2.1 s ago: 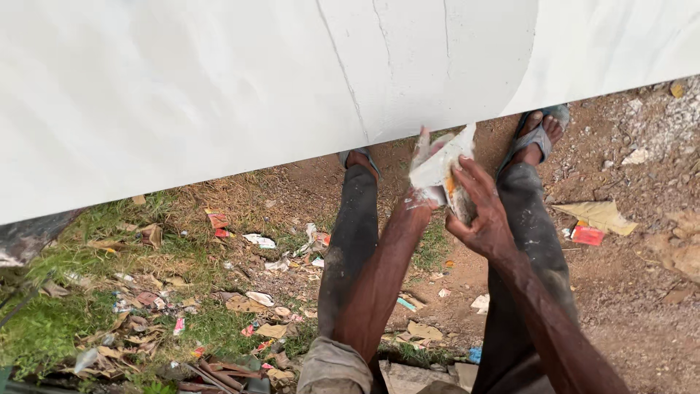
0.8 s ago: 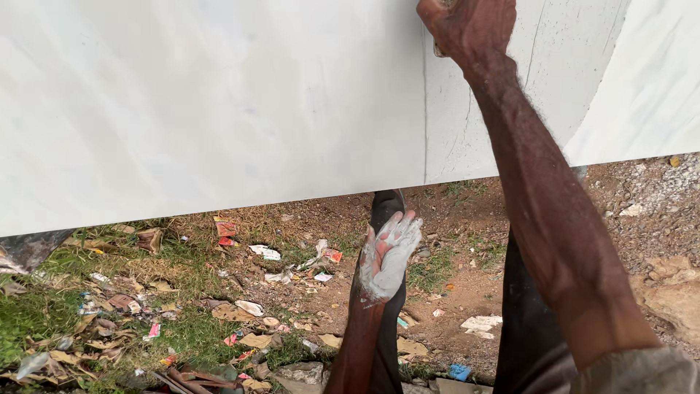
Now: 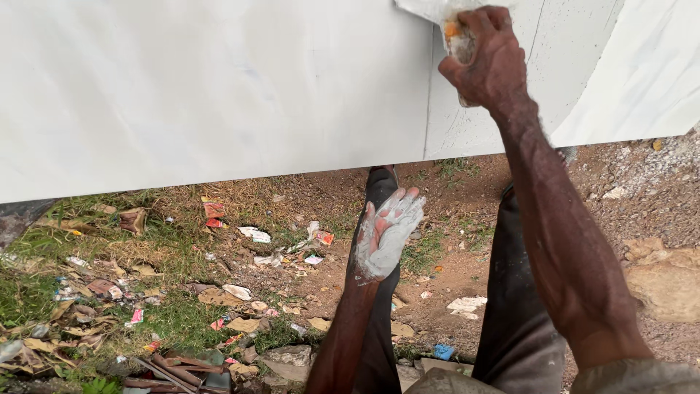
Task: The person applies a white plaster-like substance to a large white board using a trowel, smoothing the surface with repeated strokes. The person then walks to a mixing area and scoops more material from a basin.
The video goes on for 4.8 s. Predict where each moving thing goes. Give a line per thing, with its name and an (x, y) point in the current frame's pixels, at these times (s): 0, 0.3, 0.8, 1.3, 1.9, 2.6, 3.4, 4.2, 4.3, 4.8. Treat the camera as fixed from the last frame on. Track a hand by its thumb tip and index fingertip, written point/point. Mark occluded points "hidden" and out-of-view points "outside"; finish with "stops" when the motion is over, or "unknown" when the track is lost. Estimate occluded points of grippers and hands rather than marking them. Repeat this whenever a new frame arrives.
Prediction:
plaster-coated trowel with orange-marked handle: (456, 26) (445, 180) (610, 241) (586, 222) (694, 222) (670, 298) hidden (640, 40) (637, 17) (550, 143)
left hand: (370, 206)/(401, 192) (356, 227)/(389, 210) (468, 171)/(519, 170) (492, 182)/(548, 132) (566, 171)/(637, 148) outside (515, 182)/(522, 175) (517, 179)/(524, 174) (520, 180)/(526, 174) (508, 193)/(505, 182)
right hand: (450, 61)/(469, 24) (442, 203)/(451, 175) (623, 287)/(583, 248) (588, 268)/(592, 215) outside/(681, 210) outside/(655, 288) (681, 21)/outside (623, 30)/outside (617, 44)/outside (527, 164)/(560, 137)

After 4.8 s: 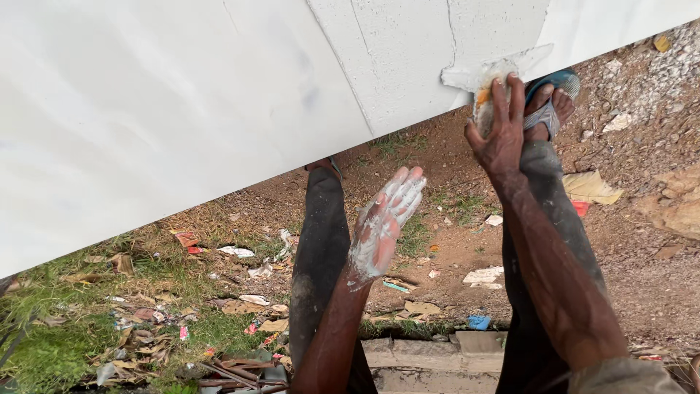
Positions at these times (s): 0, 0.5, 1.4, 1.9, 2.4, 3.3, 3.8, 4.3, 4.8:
plaster-coated trowel with orange-marked handle: (490, 90) (443, 179) outside outside outside (638, 254) (664, 242) outside outside
left hand: (381, 195)/(404, 170) (369, 172)/(391, 162) (320, 151)/(358, 123) (310, 150)/(350, 122) (295, 164)/(340, 133) (422, 156)/(504, 151) (530, 155)/(613, 50) unknown
right hand: (471, 122)/(496, 80) (443, 225)/(450, 178) outside outside outside (699, 325)/(612, 250) (647, 315)/(681, 238) outside outside

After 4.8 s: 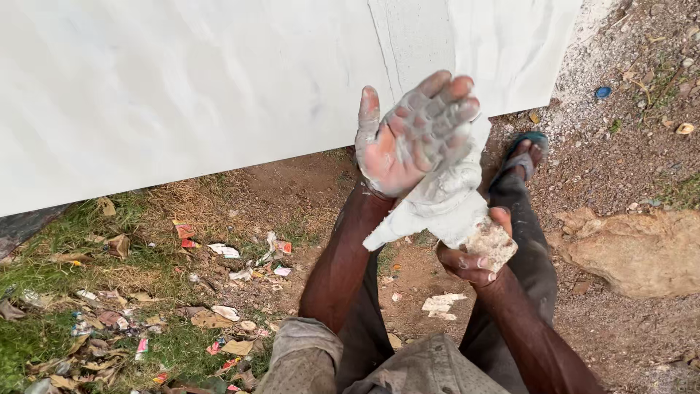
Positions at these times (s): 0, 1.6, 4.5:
plaster-coated trowel with orange-marked handle: (453, 210) (465, 22) (392, 35)
left hand: (360, 89)/(438, 89) (410, 133)/(430, 131) (349, 138)/(368, 128)
right hand: (503, 213)/(442, 204) (459, 31)/(468, 1) (391, 58)/(396, 32)

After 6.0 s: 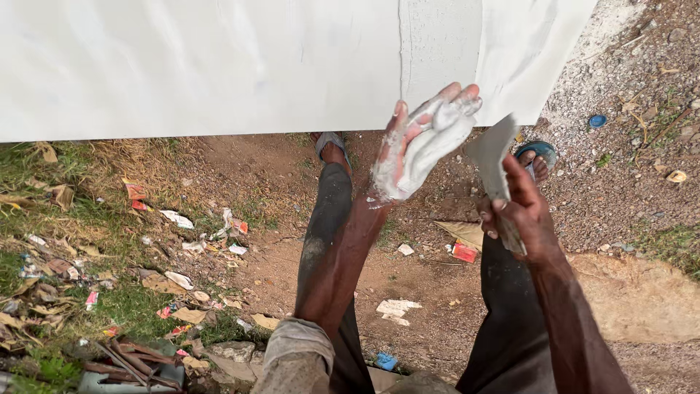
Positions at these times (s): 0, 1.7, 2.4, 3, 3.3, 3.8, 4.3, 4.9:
plaster-coated trowel with orange-marked handle: (495, 175) (493, 33) (444, 144) (396, 193) (437, 169) (433, 57) outside outside
left hand: (382, 103)/(452, 84) (379, 134)/(404, 132) (384, 155)/(397, 146) (369, 143)/(404, 136) (328, 121)/(361, 102) (324, 100)/(369, 89) (337, 119)/(365, 109) (341, 100)/(371, 96)
right hand: (487, 207)/(490, 158) (482, 13)/outside (424, 164)/(448, 142) (401, 234)/(405, 188) (435, 195)/(444, 159) (426, 93)/(437, 49) outside outside

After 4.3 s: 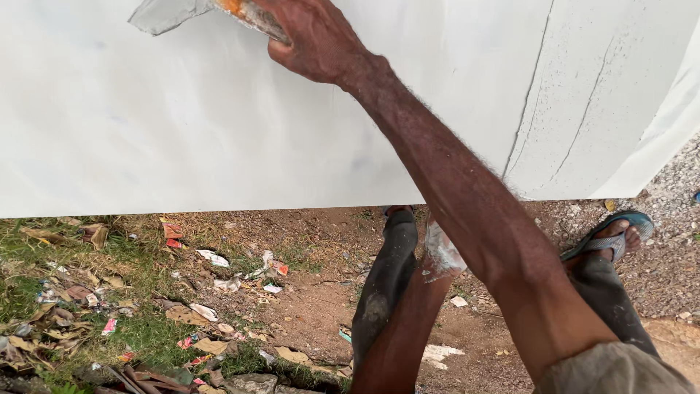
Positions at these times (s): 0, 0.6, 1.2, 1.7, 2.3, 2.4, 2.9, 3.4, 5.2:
plaster-coated trowel with orange-marked handle: (213, 5) outside (541, 40) (545, 69) (481, 245) (511, 240) outside (678, 295) hidden
left hand: (443, 197)/(472, 184) (466, 188)/(490, 177) (463, 192)/(486, 180) (458, 193)/(482, 180) (422, 206)/(442, 187) (439, 206)/(447, 185) (586, 219)/(648, 216) (645, 225)/outside (563, 263)/(553, 238)
right hand: (281, 42)/outside outside (538, 43)/(544, 49) (531, 63)/(545, 52) (479, 259)/(485, 234) (506, 267)/(512, 238) (699, 364)/(693, 298) (677, 330)/(687, 272) unknown

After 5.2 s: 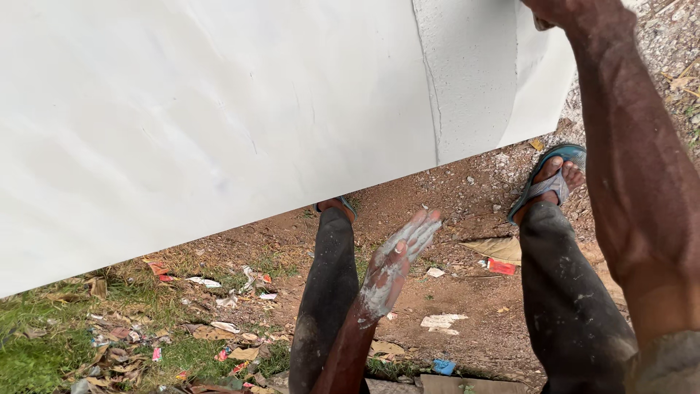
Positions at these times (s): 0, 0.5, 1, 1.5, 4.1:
plaster-coated trowel with orange-marked handle: hidden (511, 119) (481, 200) (455, 265) (444, 22)
left hand: (402, 247)/(423, 212) (416, 264)/(433, 224) (389, 216)/(404, 201) (363, 214)/(405, 183) (325, 212)/(366, 182)

